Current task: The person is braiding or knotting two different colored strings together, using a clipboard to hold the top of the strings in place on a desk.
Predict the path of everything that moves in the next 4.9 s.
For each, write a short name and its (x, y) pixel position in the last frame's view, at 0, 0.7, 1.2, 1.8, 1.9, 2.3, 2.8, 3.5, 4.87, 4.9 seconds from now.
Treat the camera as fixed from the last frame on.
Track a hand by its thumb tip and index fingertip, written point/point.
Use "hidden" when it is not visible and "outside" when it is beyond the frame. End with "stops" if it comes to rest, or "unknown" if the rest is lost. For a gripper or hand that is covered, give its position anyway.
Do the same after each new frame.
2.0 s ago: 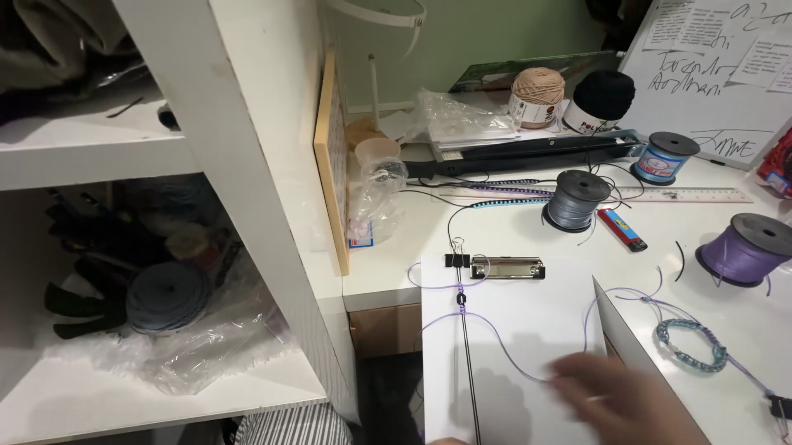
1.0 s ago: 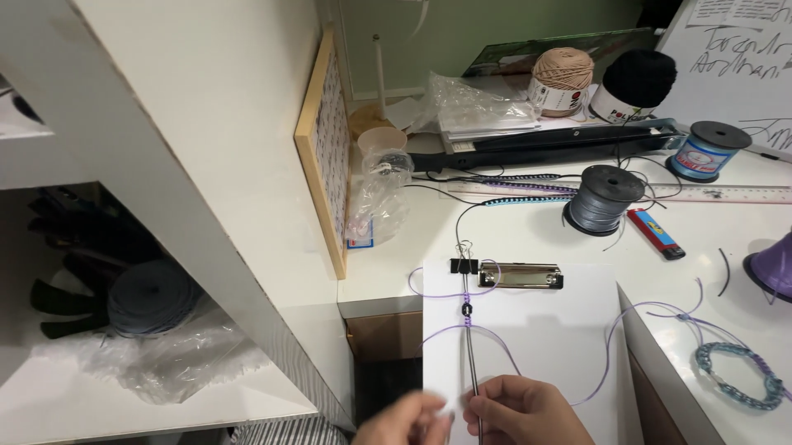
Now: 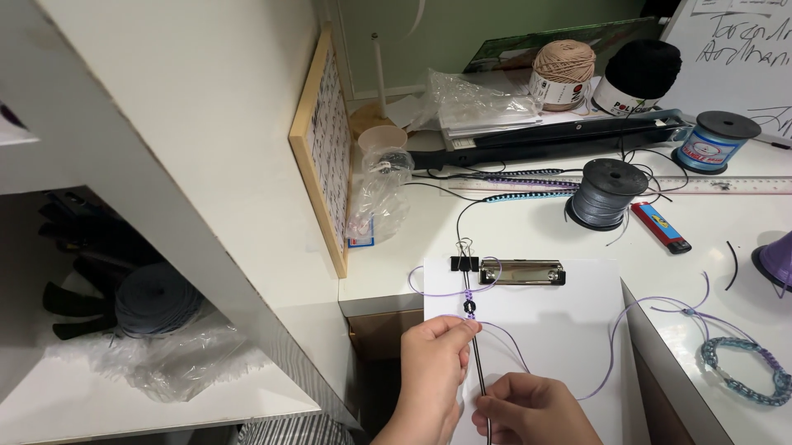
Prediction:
left hand: (475, 322)/(478, 334) (477, 329)/(484, 336) (480, 347)/(483, 358) (477, 353)/(485, 362) (479, 352)/(486, 360) (480, 358)/(489, 363) (478, 358)/(486, 369) (473, 355)/(475, 362) (480, 366)/(477, 378) (480, 365)/(477, 378)
right hand: (474, 397)/(491, 414) (478, 397)/(493, 416) (522, 358)/(520, 361) (490, 362)/(498, 371) (490, 362)/(503, 374) (483, 374)/(492, 393) (479, 377)/(497, 397) (487, 376)/(500, 391) (512, 378)/(515, 390) (516, 379)/(520, 391)

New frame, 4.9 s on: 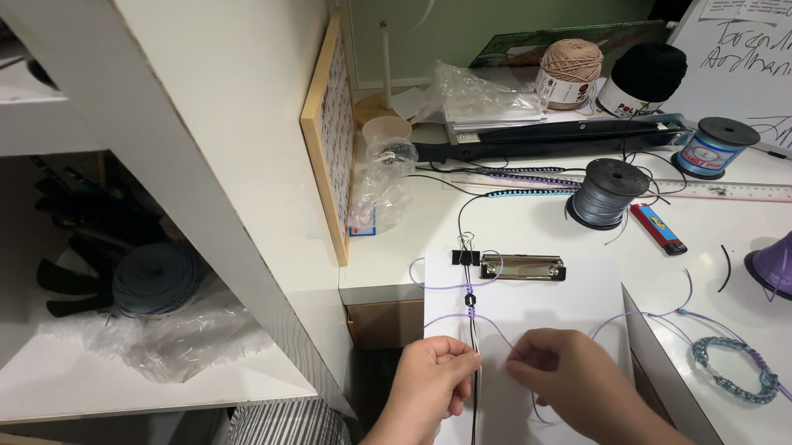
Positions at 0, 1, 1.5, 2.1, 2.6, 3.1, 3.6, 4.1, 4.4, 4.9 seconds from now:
left hand: (479, 355)/(475, 368) (480, 357)/(481, 365) (465, 422)/(459, 432) (400, 424)/(396, 399) (417, 346)/(419, 336) (394, 382)/(419, 368) (446, 381)/(443, 374) (469, 401)/(463, 402) (420, 351)/(409, 318) (422, 385)/(419, 356)
right hand: (513, 369)/(517, 382) (481, 372)/(493, 368) (480, 374)/(500, 368) (476, 372)/(490, 365) (475, 372)/(487, 366) (475, 373)/(488, 366) (473, 372)/(489, 365) (473, 374)/(487, 367) (471, 373)/(489, 368) (472, 373)/(479, 364)

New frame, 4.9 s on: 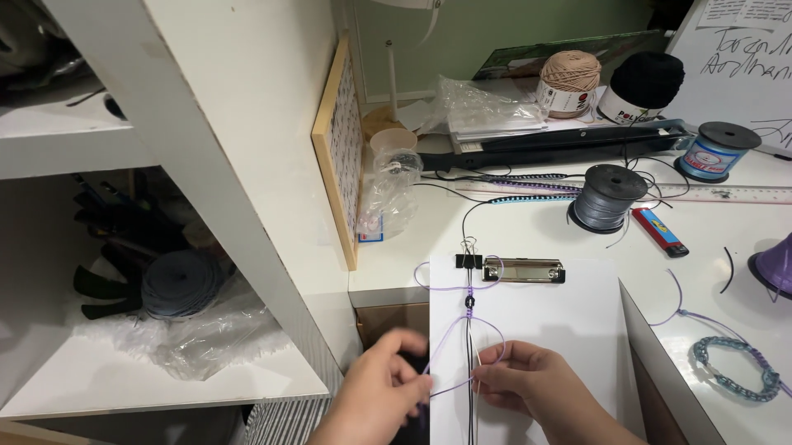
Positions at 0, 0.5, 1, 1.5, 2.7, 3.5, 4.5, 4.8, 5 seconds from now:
left hand: (428, 384)/(424, 357) (469, 354)/(465, 350) (476, 354)/(469, 352) (477, 353)/(469, 354) (471, 360)/(472, 362) (475, 363)/(473, 368) (477, 363)/(477, 365) stops
right hand: (476, 373)/(482, 365) (480, 368)/(477, 362) (483, 365)/(481, 363) (479, 377)/(475, 361) (496, 375)/(491, 344) (575, 359)/(572, 369) (489, 386)/(504, 405) (493, 388)/(495, 384) (504, 386)/(488, 378)

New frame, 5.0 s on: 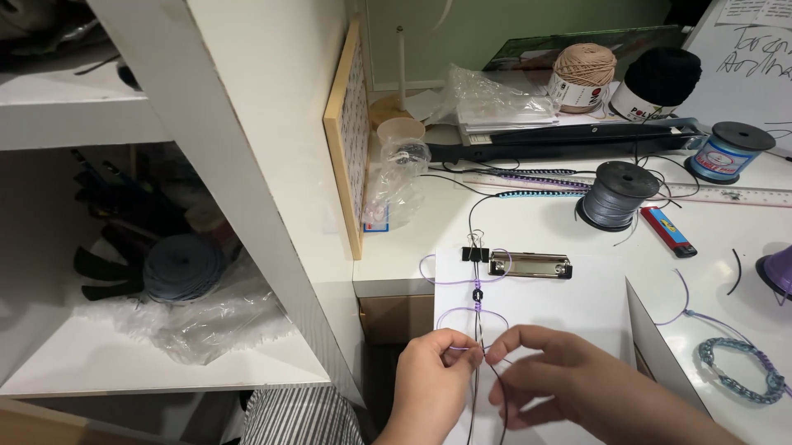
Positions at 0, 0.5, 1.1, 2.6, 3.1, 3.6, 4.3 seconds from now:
left hand: (479, 350)/(482, 356) (474, 351)/(477, 354) (457, 348)/(460, 349) (487, 356)/(490, 360) (479, 352)/(484, 358) stops
right hand: (507, 378)/(492, 369) (533, 419)/(525, 417) (468, 347)/(464, 348) (485, 382)/(486, 393) unknown

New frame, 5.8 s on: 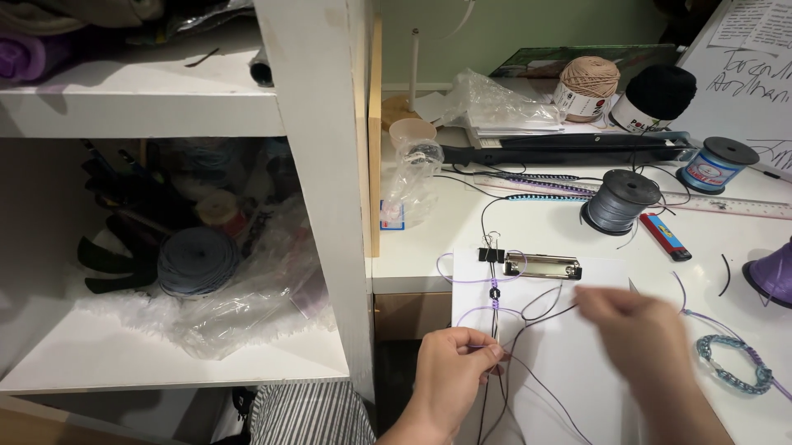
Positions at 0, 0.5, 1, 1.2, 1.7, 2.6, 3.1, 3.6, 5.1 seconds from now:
left hand: (500, 351)/(504, 355) (496, 347)/(501, 352) (504, 353)/(508, 360) (505, 352)/(510, 360) (509, 355)/(509, 360) (496, 356)/(506, 349) (482, 349)/(480, 372) (490, 363)/(485, 338) unknown

